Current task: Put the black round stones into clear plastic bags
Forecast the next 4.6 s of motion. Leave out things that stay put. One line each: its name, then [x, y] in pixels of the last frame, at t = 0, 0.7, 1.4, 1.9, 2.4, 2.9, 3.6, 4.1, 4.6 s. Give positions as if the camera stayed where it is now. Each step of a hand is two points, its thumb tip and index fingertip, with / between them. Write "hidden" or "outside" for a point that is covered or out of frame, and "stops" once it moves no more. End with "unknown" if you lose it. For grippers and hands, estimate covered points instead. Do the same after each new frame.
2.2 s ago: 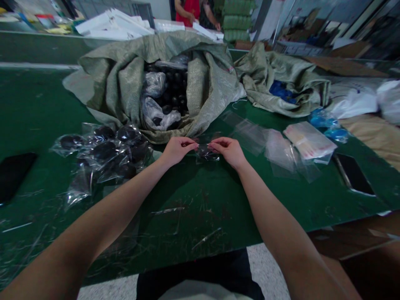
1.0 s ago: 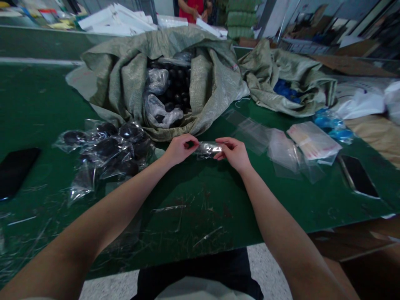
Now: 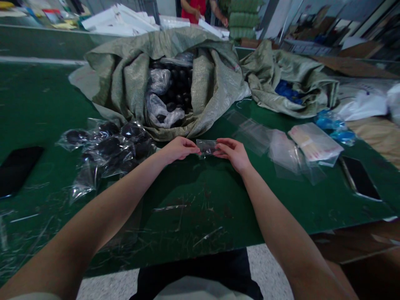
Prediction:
black stone in clear bag: [206, 149] [207, 149] [207, 149] [208, 147] [210, 144] [210, 141] [210, 141] [170, 114] hidden
left hand: [202, 150]/[200, 154] [202, 153]/[200, 155] [203, 154]/[201, 154] [202, 150]/[202, 152] [204, 146]/[205, 148] [204, 146]/[202, 146] [207, 145]/[200, 147] [168, 126]/[160, 128] [139, 119]/[133, 120]
right hand: [217, 144]/[217, 141] [217, 146]/[217, 140] [218, 148]/[217, 140] [217, 149]/[218, 138] [218, 145]/[222, 136] [220, 143]/[220, 143] [217, 142]/[219, 144] [214, 136]/[213, 136] [218, 128]/[217, 128]

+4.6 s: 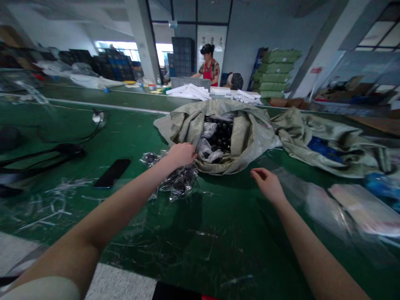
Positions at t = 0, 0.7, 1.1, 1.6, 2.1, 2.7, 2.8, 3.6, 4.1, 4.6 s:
black round stone: hidden hidden hidden [237, 189] hidden hidden hidden [228, 189] stops
clear plastic bag: hidden [281, 181] [286, 183] [254, 197] [253, 176] [263, 174] [261, 176] stops
left hand: [197, 156]/[191, 156] [224, 147]/[220, 142] [234, 133]/[223, 131] [260, 187]/[251, 195] [254, 180]/[253, 185] [247, 185]/[246, 190] [247, 187]/[245, 193] [249, 179]/[247, 183] [257, 182]/[254, 190] [259, 181]/[255, 190]
right hand: [252, 173]/[251, 172] [282, 185]/[282, 188] [294, 184]/[290, 185] [264, 198]/[259, 193] [254, 185]/[253, 181] [262, 184]/[259, 186] [258, 185]/[255, 188] [264, 184]/[261, 184] [268, 188]/[267, 187] [269, 189]/[268, 187]

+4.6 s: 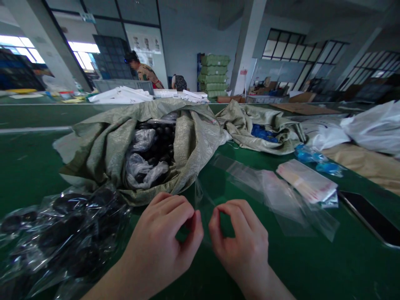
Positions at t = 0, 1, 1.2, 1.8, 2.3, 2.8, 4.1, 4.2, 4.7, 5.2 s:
black round stone: [187, 208] [187, 208] [187, 208] [210, 213] [202, 213] [200, 215] [211, 202] [212, 199] [211, 199] [207, 200]
clear plastic bag: [204, 200] [176, 208] [169, 204] [175, 207] [189, 206] [191, 208] [198, 204] [198, 201] [198, 206] [198, 209]
left hand: [197, 214]/[193, 234] [173, 197]/[181, 196] [164, 186]/[170, 188] [175, 189]/[172, 193] [189, 200]/[187, 202] [191, 202]/[187, 204] [200, 214]/[201, 194] [201, 213]/[199, 200] [195, 202]/[198, 211] [192, 198]/[193, 206]
right hand: [218, 213]/[214, 214] [187, 209]/[187, 211] [197, 205]/[194, 206] [203, 236]/[208, 224] [197, 249]/[200, 231] [199, 248]/[196, 228] [203, 223]/[208, 212] [204, 220]/[211, 210] [199, 217]/[206, 207] [208, 207]/[205, 204]

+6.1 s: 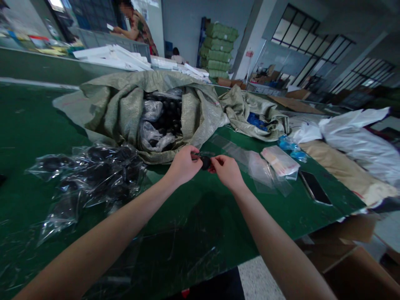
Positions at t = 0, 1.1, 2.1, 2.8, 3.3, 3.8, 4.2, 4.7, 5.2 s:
black round stone: [206, 163] [204, 157] [201, 171] [203, 175] [200, 172] [198, 171] [197, 168] [195, 172] [202, 171]
clear plastic bag: [206, 163] [204, 158] [200, 169] [203, 171] [200, 168] [198, 166] [197, 163] [197, 166] [202, 165]
left hand: [199, 161]/[200, 153] [195, 153]/[196, 151] [194, 159]/[197, 153] [199, 167]/[202, 163] [195, 162]/[199, 166] [196, 160]/[199, 164] [194, 157]/[194, 159] [197, 160]/[199, 161] [199, 159]/[200, 157]
right hand: [212, 158]/[209, 164] [215, 155]/[216, 159] [215, 161]/[216, 166] [212, 162]/[214, 168] [217, 169]/[205, 155] [215, 163]/[204, 159] [212, 166]/[211, 166] stops

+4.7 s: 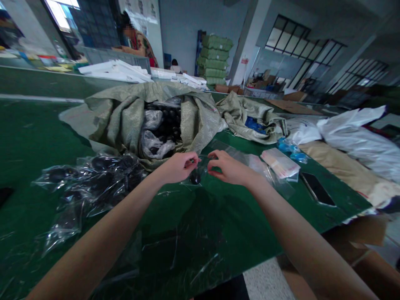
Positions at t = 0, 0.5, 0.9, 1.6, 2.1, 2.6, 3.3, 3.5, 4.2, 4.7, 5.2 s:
black round stone: [195, 178] [201, 176] [203, 176] [203, 178] [205, 176] [204, 181] [201, 180] [202, 181] [205, 174] stops
clear plastic bag: [196, 172] [202, 170] [204, 168] [205, 171] [207, 171] [204, 173] [202, 172] [203, 172] [204, 166] stops
left hand: [196, 166]/[198, 167] [199, 164]/[200, 163] [200, 169]/[197, 164] [201, 172]/[201, 172] [196, 168]/[196, 170] [198, 167]/[197, 170] [196, 168]/[196, 169] [196, 167]/[196, 168] [196, 164]/[196, 166] [200, 170]/[199, 172] [201, 165]/[200, 168]
right hand: [211, 174]/[209, 173] [211, 172]/[210, 173] [210, 171]/[210, 158] [209, 173]/[209, 174] [216, 171]/[217, 172] [212, 172]/[213, 170] [208, 179]/[208, 180] [206, 180]/[208, 182] [212, 173]/[212, 175] stops

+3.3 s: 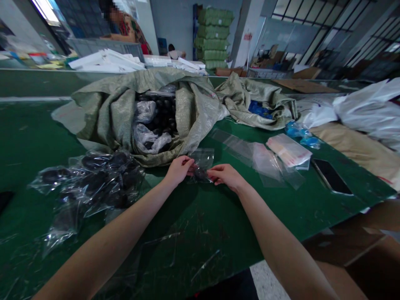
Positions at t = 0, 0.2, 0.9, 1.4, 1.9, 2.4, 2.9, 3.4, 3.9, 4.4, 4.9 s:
black round stone: [200, 174] [200, 174] [204, 167] [205, 165] [203, 165] [202, 167] [202, 170] [206, 178] [203, 177] [204, 178] [205, 179]
clear plastic bag: [201, 166] [202, 165] [203, 158] [204, 156] [204, 159] [202, 158] [202, 160] [207, 170] [205, 169] [208, 176] [207, 177]
left hand: [194, 161]/[194, 163] [194, 160]/[194, 162] [194, 157]/[193, 159] [198, 163]/[197, 166] [198, 158]/[197, 161] [201, 162]/[194, 158] [202, 166]/[197, 156] [202, 163]/[200, 165] [198, 156]/[195, 155] [216, 160]/[216, 162] [213, 160]/[214, 162]
right hand: [207, 173]/[208, 174] [205, 173]/[207, 176] [212, 166]/[211, 168] [214, 164]/[213, 166] [210, 165]/[212, 167] [206, 166]/[209, 167] [205, 168]/[209, 167] [215, 159]/[216, 162] [215, 158]/[214, 161] [216, 161]/[210, 162] [216, 162]/[211, 164]

